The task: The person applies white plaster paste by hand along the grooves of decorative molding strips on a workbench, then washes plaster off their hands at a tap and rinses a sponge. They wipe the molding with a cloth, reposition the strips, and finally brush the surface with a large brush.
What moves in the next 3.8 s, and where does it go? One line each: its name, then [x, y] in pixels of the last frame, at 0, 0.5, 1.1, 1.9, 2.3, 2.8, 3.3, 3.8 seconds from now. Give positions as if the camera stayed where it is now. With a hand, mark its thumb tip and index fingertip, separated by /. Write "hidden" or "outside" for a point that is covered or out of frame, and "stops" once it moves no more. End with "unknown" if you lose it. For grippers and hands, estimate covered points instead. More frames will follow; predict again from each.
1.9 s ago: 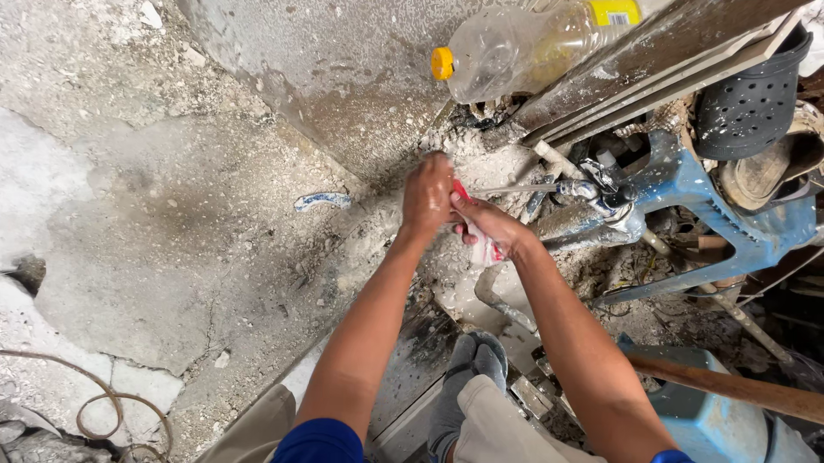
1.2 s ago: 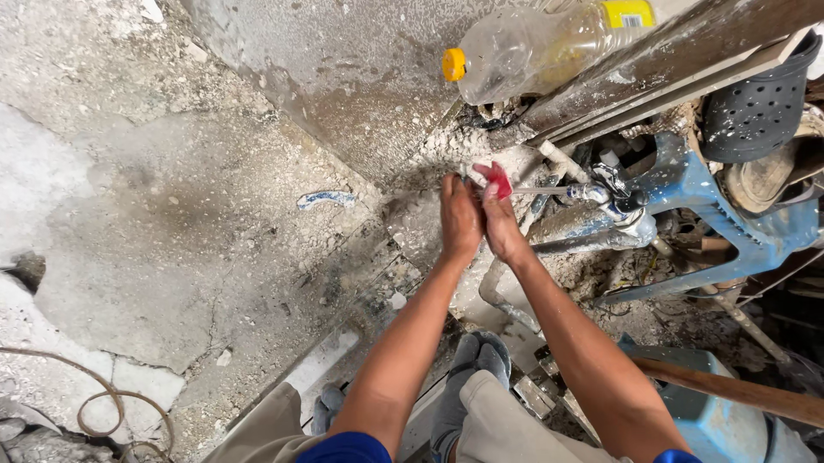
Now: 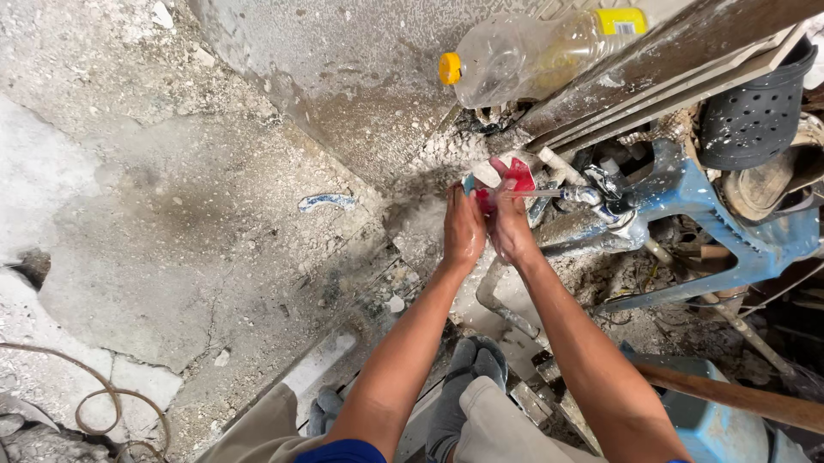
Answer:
red plastic scraper: [503, 188] [496, 189] [491, 197] [490, 202] [486, 199] [496, 237] [492, 250] [490, 232]
dark teal plastic scraper: [467, 184] [447, 172] [423, 177] [445, 179] [435, 185] [460, 183] [489, 181] [456, 176]
left hand: [472, 192]/[469, 183] [452, 185]/[450, 176] [435, 185]/[436, 185] [445, 184]/[446, 180] [444, 194]/[443, 188] [484, 212]/[486, 201] [478, 192]/[477, 182] [455, 174]/[459, 172]
right hand: [511, 180]/[494, 162] [507, 171]/[482, 163] [489, 177]/[485, 181] [496, 187]/[482, 169] [493, 182]/[474, 174] [512, 163]/[464, 167] [489, 190]/[464, 207] [489, 190]/[471, 197]

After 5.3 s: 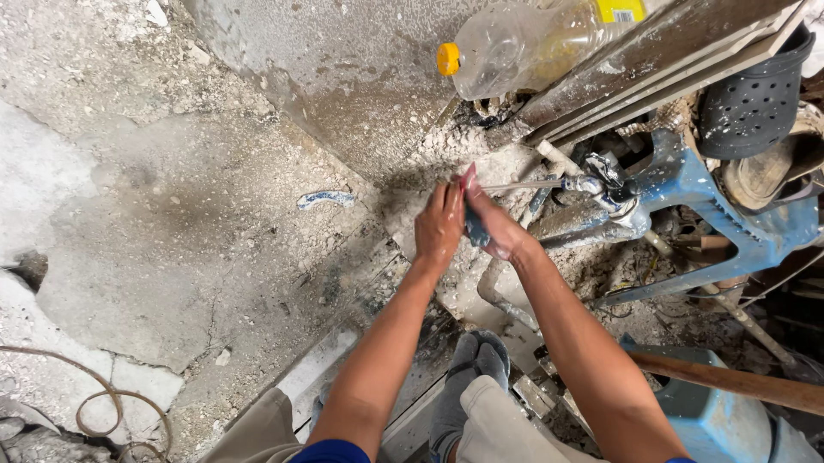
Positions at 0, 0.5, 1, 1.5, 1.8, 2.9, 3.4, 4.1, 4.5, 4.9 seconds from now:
red plastic scraper: [466, 183] [472, 185] [475, 178] [425, 322] [394, 326] [433, 354] stops
dark teal plastic scraper: [475, 228] [480, 236] [465, 222] [421, 295] [403, 325] [423, 352] stops
curved blue and white scraper: [326, 198] [326, 198] [326, 198] [326, 198] [323, 197] [468, 189] [474, 185] [467, 192] [483, 196] [490, 193]
left hand: [461, 197]/[457, 185] [464, 195]/[462, 186] [467, 181]/[478, 188] [342, 208]/[343, 191] [335, 205]/[334, 183] [464, 173]/[471, 169] [474, 172]/[474, 166] [470, 162]/[467, 170] [476, 162]/[488, 154] [488, 170]/[501, 174]
right hand: [478, 178]/[453, 179] [466, 213]/[454, 205] [477, 185]/[460, 182] [413, 315]/[412, 290] [409, 344]/[405, 313] [466, 190]/[459, 196] [473, 193]/[466, 201] [468, 197]/[461, 205] [490, 186]/[479, 194] [494, 173]/[474, 190]

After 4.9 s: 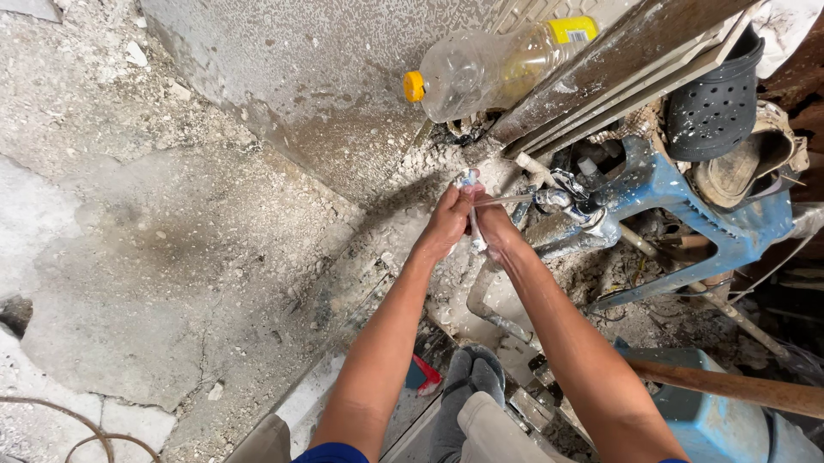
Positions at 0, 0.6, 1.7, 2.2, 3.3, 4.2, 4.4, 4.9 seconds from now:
curved blue and white scraper: [471, 210] [464, 212] [459, 200] [448, 196] [472, 187] [474, 180] [476, 179] [466, 196]
left hand: [469, 186]/[482, 189] [462, 179]/[477, 183] [457, 191]/[465, 188] [451, 181]/[456, 196] [469, 196]/[465, 194] [477, 182]/[466, 167] [477, 184]/[469, 178] [469, 195]/[456, 172]
right hand: [475, 189]/[458, 206] [471, 196]/[458, 205] [459, 212]/[470, 201] [453, 230]/[459, 214] [489, 181]/[465, 180] [485, 170]/[468, 183] [487, 173]/[472, 184] [475, 175]/[459, 185]

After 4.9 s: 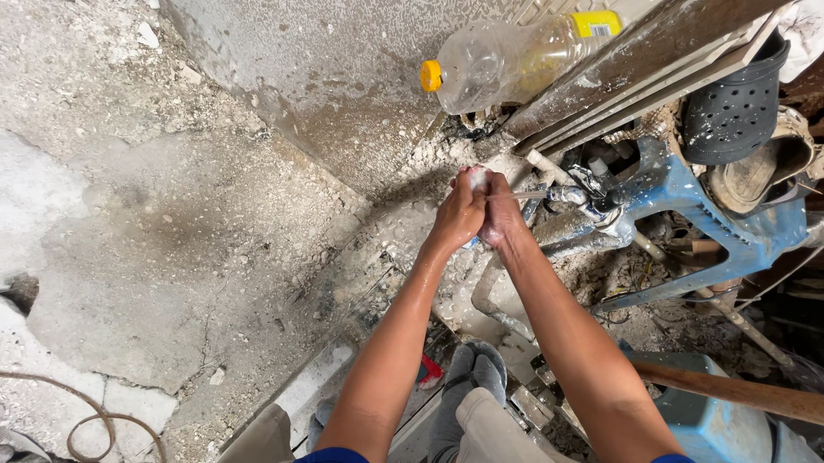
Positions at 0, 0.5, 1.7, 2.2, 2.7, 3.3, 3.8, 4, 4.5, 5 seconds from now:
red plastic scraper: [431, 368] [431, 368] [431, 368] [431, 368] [431, 368] [431, 368] [431, 368] [429, 372] [458, 185] [500, 154]
dark teal plastic scraper: [422, 372] [422, 372] [422, 372] [422, 372] [422, 372] [422, 372] [422, 372] [412, 367] [449, 199] [451, 213]
curved blue and white scraper: [478, 193] [468, 197] hidden hidden hidden [479, 192] [471, 207] [468, 204] [478, 202] [490, 173]
left hand: [480, 192]/[468, 168] [472, 187]/[468, 176] [508, 203]/[487, 186] [519, 212]/[476, 173] [480, 164]/[476, 138] [479, 276]/[488, 240] [398, 360]/[405, 351] [403, 350]/[404, 343] [443, 211]/[442, 179] [474, 181]/[475, 176]
right hand: [487, 172]/[471, 182] [489, 181]/[461, 186] [485, 172]/[459, 160] [485, 171]/[467, 170] [468, 185]/[444, 177] [458, 175]/[451, 179] [465, 194]/[457, 189] [465, 193]/[458, 185] [487, 180]/[473, 196] [479, 180]/[490, 162]

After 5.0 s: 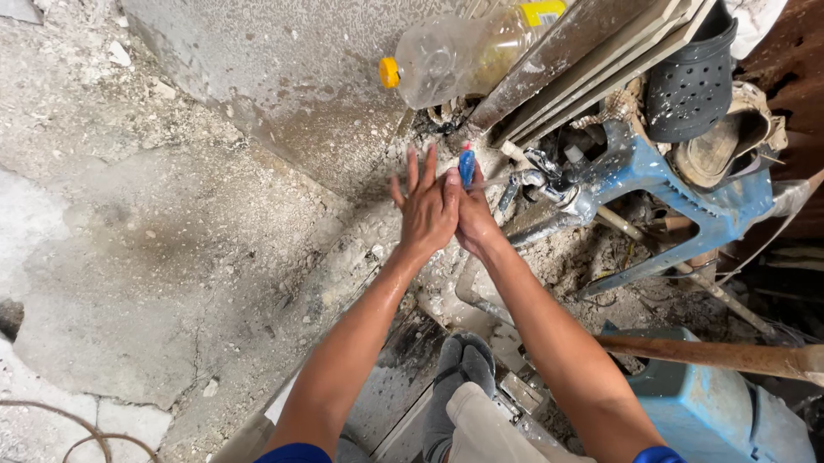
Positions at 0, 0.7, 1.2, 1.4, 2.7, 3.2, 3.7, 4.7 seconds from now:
red plastic scraper: [466, 148] [411, 217] hidden hidden hidden hidden hidden hidden
dark teal plastic scraper: [416, 208] [407, 222] hidden hidden hidden hidden hidden hidden
curved blue and white scraper: [466, 168] [458, 214] outside hidden hidden hidden hidden hidden
left hand: [450, 178]/[451, 173] [551, 208]/[538, 201] unknown
right hand: [455, 176]/[466, 158] [443, 221]/[427, 229] outside unknown

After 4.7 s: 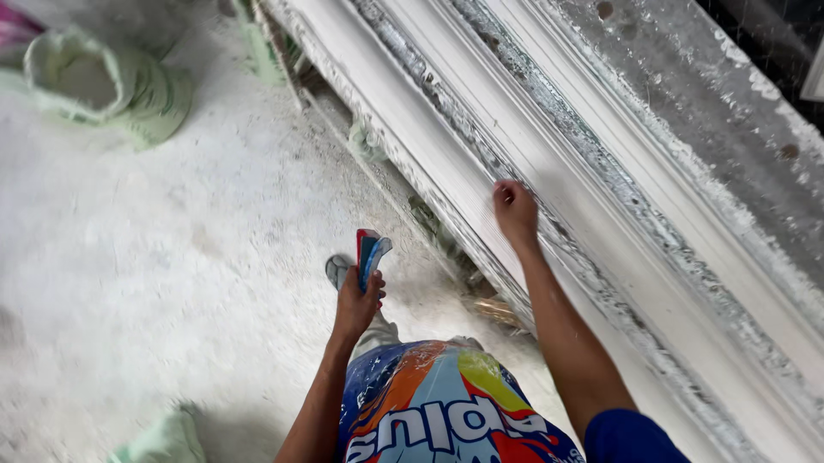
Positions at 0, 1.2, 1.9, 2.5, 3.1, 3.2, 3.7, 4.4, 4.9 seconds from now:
red plastic scraper: [362, 248] outside outside outside outside stops
dark teal plastic scraper: [368, 256] outside outside outside outside stops
curved blue and white scraper: [377, 257] outside outside outside outside stops
left hand: [379, 269]/[375, 274] [290, 10]/[286, 16] outside/[352, 12] outside [487, 21]/[491, 2] [482, 25]/[484, 5] outside outside outside
right hand: [497, 188]/[497, 186] [355, 82]/[352, 69] [350, 95]/[363, 79] [376, 74]/[387, 67] [465, 104]/[472, 101] [473, 113]/[477, 109] [508, 66]/[512, 59] outside outside

